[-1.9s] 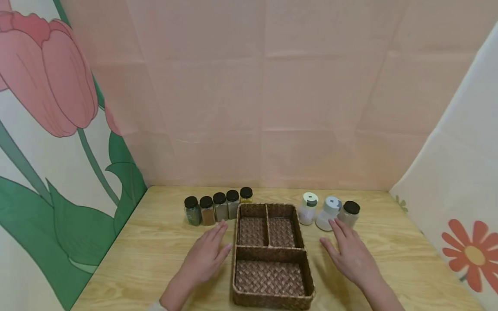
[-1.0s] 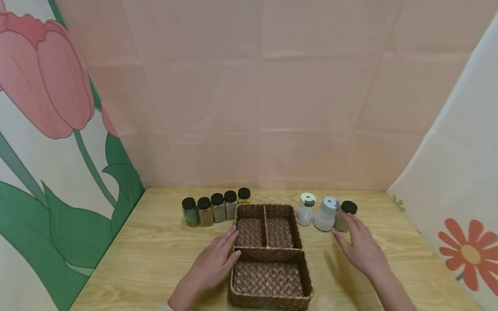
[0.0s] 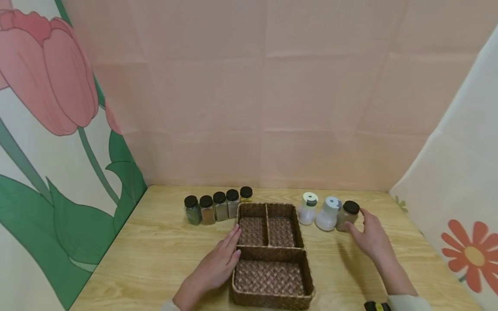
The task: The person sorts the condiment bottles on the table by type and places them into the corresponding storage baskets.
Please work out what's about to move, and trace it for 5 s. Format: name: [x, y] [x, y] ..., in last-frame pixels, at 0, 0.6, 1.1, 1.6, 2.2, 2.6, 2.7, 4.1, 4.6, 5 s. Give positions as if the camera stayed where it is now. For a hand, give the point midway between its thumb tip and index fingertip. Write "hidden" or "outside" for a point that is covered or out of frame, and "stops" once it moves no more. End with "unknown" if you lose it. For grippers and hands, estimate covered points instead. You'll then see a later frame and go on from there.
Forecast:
black-lidded glass jar of pale spice: [348, 215] [348, 216] [349, 215] [349, 215] [351, 217] [352, 218] [353, 218] [352, 212] [347, 210] [340, 208]
right hand: [367, 215] [365, 213] [364, 212] [363, 212] [362, 213] [364, 214] [364, 214] [364, 209] [358, 207] [351, 205]

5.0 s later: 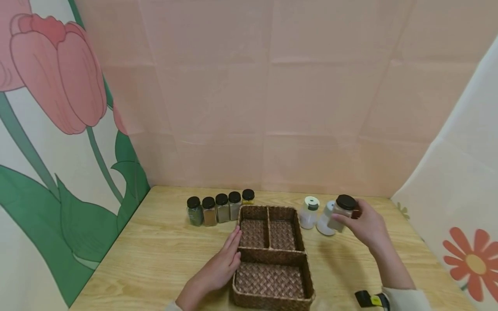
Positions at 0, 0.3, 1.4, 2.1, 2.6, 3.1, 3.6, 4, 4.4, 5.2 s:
black-lidded glass jar of pale spice: [342, 212] [336, 211] [323, 208] [314, 206] [309, 205] [304, 205] [297, 205] [294, 205] [290, 207] [286, 211]
right hand: [352, 209] [347, 208] [334, 205] [325, 202] [319, 200] [315, 199] [307, 203] [304, 203] [301, 204] [296, 208]

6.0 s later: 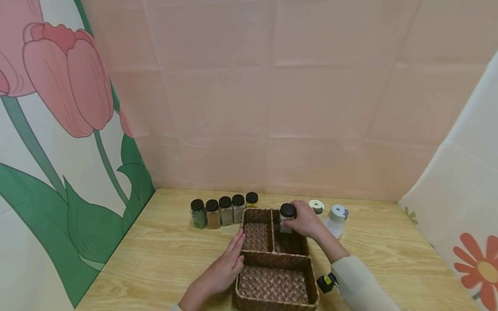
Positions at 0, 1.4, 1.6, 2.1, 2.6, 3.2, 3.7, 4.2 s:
right hand: [297, 217] [297, 217] [298, 213] [303, 207] [320, 206] [343, 208] [354, 211] [352, 214]

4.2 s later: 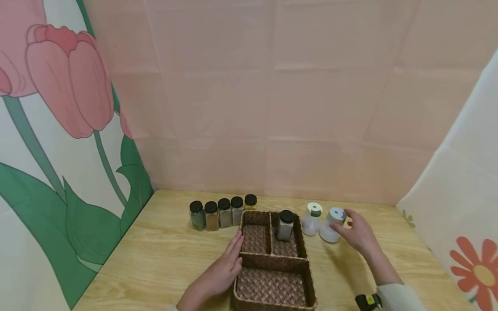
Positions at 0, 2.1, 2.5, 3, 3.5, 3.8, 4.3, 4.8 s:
white shaker bottle with light blue cap: [333, 225] hidden [333, 220] [335, 220] [334, 220] [329, 221] [324, 225] [311, 235]

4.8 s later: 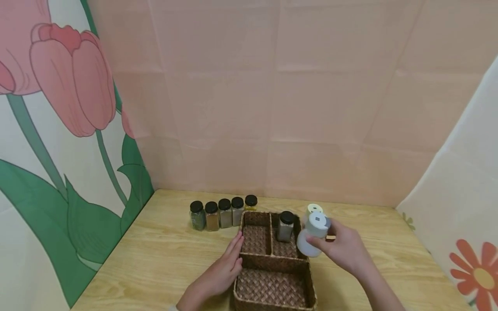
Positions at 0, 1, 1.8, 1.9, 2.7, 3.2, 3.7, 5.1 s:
white shaker bottle with light blue cap: [313, 235] [289, 248] [273, 259] [271, 260] [261, 269] [257, 272] [256, 274] [254, 277]
right hand: [323, 229] [298, 240] [281, 255] [280, 256] [269, 266] [265, 271] [264, 270] [261, 275]

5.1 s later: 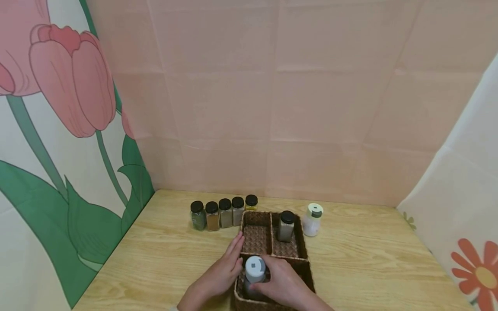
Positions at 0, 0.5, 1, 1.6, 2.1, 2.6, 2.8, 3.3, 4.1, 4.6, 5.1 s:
right hand: [262, 275] [263, 273] [267, 270] [284, 254] [301, 239] [317, 225] [322, 222] [328, 220] [334, 215] unknown

